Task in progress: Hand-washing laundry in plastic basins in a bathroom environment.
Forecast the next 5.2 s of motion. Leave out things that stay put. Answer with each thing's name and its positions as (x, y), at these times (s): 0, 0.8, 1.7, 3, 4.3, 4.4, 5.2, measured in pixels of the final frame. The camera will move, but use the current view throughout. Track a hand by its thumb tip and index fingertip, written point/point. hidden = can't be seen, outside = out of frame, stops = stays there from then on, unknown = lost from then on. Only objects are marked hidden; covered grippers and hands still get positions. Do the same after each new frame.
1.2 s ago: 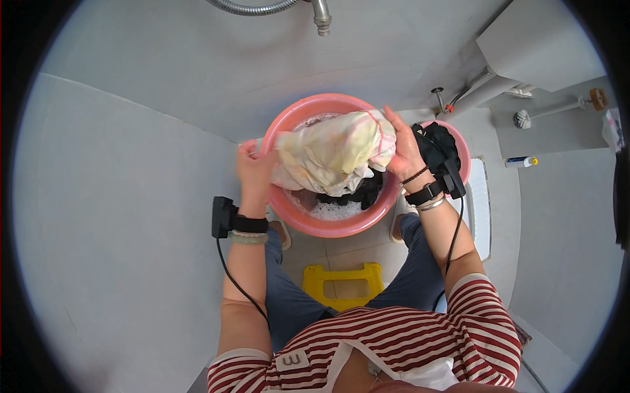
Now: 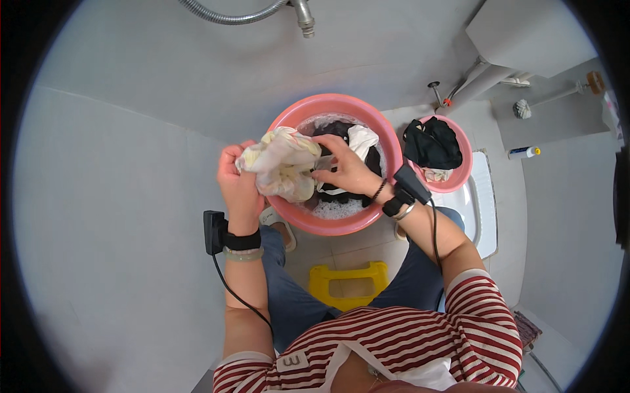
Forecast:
pastel patterned cream garment: (282, 162) (299, 166) (296, 157) (320, 155) (333, 150) (327, 149) (326, 149)
left hand: (253, 155)/(244, 153) (244, 152)/(237, 161) (245, 159)/(266, 137) (268, 168)/(268, 157) (320, 172)/(313, 161) (320, 171)/(312, 160) (305, 162)/(305, 159)
right hand: (316, 174)/(314, 143) (338, 165)/(331, 141) (317, 184)/(314, 170) (389, 137)/(383, 123) (341, 179)/(340, 148) (335, 179)/(333, 151) (340, 160)/(335, 144)

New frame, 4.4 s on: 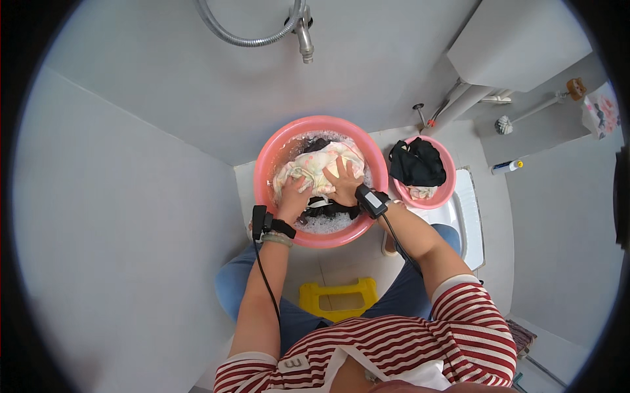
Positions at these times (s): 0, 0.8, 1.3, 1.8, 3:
pastel patterned cream garment: (319, 167) (318, 166) (284, 149) (320, 171) (313, 170)
left hand: (311, 188)/(304, 177) (298, 178)/(297, 175) (188, 136)/(198, 122) (294, 184)/(292, 172) (274, 169)/(274, 157)
right hand: (326, 196)/(324, 169) (331, 177)/(327, 162) (375, 89)/(364, 69) (349, 170)/(352, 161) (385, 135)/(386, 126)

